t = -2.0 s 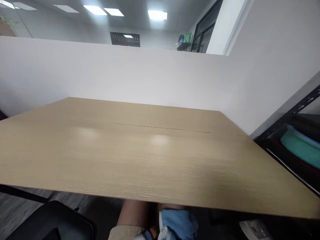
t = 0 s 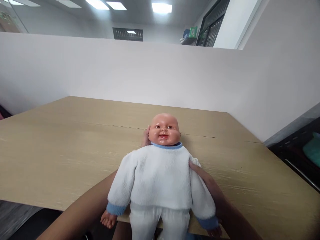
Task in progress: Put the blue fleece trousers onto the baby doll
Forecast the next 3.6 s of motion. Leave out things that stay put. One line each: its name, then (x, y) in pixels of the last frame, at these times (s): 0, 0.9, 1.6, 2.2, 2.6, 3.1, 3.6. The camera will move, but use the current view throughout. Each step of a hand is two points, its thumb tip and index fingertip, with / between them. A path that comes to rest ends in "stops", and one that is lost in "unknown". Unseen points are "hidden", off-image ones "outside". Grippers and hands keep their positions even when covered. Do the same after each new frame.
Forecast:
baby doll in white top: hidden (165, 163) (163, 154) (163, 151) stops

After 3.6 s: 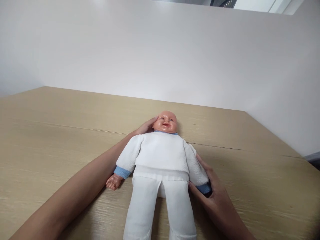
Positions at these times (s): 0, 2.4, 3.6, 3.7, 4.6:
baby doll in white top: (162, 165) (159, 179) stops

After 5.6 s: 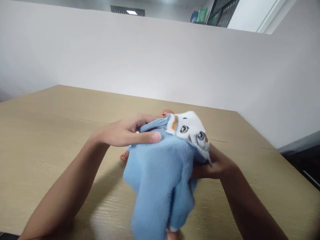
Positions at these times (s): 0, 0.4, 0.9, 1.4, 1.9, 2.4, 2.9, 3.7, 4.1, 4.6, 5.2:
blue fleece trousers with elephant bib: (165, 167) (168, 171) (177, 200) (175, 221) (170, 204) (163, 204) (162, 175) (162, 218) (161, 215) (161, 186) (167, 194)
left hand: (160, 142)/(158, 139) (159, 150)/(157, 146) (160, 164)/(161, 161) (150, 203)/(155, 190) (150, 206)/(156, 193) (152, 193)/(152, 182) (150, 166)/(151, 158) (146, 213)/(146, 207) (143, 210)/(143, 194) (140, 179)/(144, 167) (159, 180)/(160, 165)
right hand: (184, 178)/(176, 159) (190, 202)/(178, 181) outside/(176, 193) outside/(162, 210) (172, 223)/(164, 191) (162, 202)/(160, 198) (162, 170)/(166, 174) (157, 209)/(153, 193) (160, 212)/(154, 196) (161, 199)/(159, 175) (178, 183)/(187, 177)

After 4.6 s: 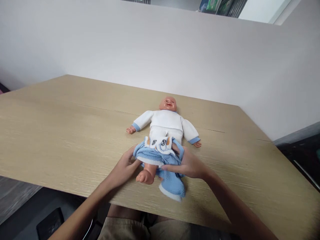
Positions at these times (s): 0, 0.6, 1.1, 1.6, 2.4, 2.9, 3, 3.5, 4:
blue fleece trousers with elephant bib: (162, 160) (167, 164) (170, 167) (172, 169) (172, 165) (171, 160) (172, 160) (172, 171) (173, 181)
left hand: (145, 154)/(148, 146) (161, 153)/(162, 143) (169, 160)/(176, 148) (172, 166)/(177, 166) (158, 177)/(168, 172) (162, 171)/(170, 166) (164, 169)/(171, 164) (168, 172)/(169, 167) (163, 178)/(174, 159)
right hand: (162, 167)/(161, 151) (177, 156)/(185, 154) (182, 161)/(174, 152) (188, 168)/(175, 158) (189, 160)/(174, 157) (192, 172)/(173, 164) (193, 174)/(174, 162) (171, 180)/(175, 173) (177, 190)/(182, 185)

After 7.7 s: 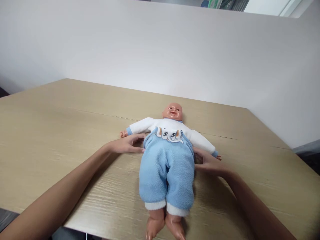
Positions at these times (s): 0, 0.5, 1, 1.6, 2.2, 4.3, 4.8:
left hand: (146, 151)/(149, 146) (149, 145)/(150, 143) (153, 135)/(150, 138) (151, 137)/(154, 136) (154, 136)/(155, 136) (144, 133)/(142, 134) (146, 131)/(145, 135)
right hand: (189, 164)/(187, 157) (189, 145)/(190, 152) (194, 147)/(189, 142) (189, 142)/(187, 141) (189, 138)/(186, 136) unknown

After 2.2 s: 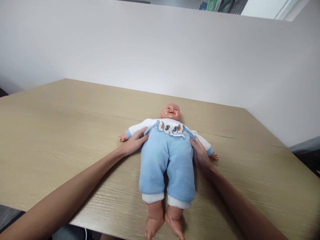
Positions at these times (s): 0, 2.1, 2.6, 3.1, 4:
left hand: (154, 135)/(155, 135) (144, 132)/(142, 133) (146, 130)/(145, 134) (146, 133)/(146, 137) (142, 125)/(144, 126)

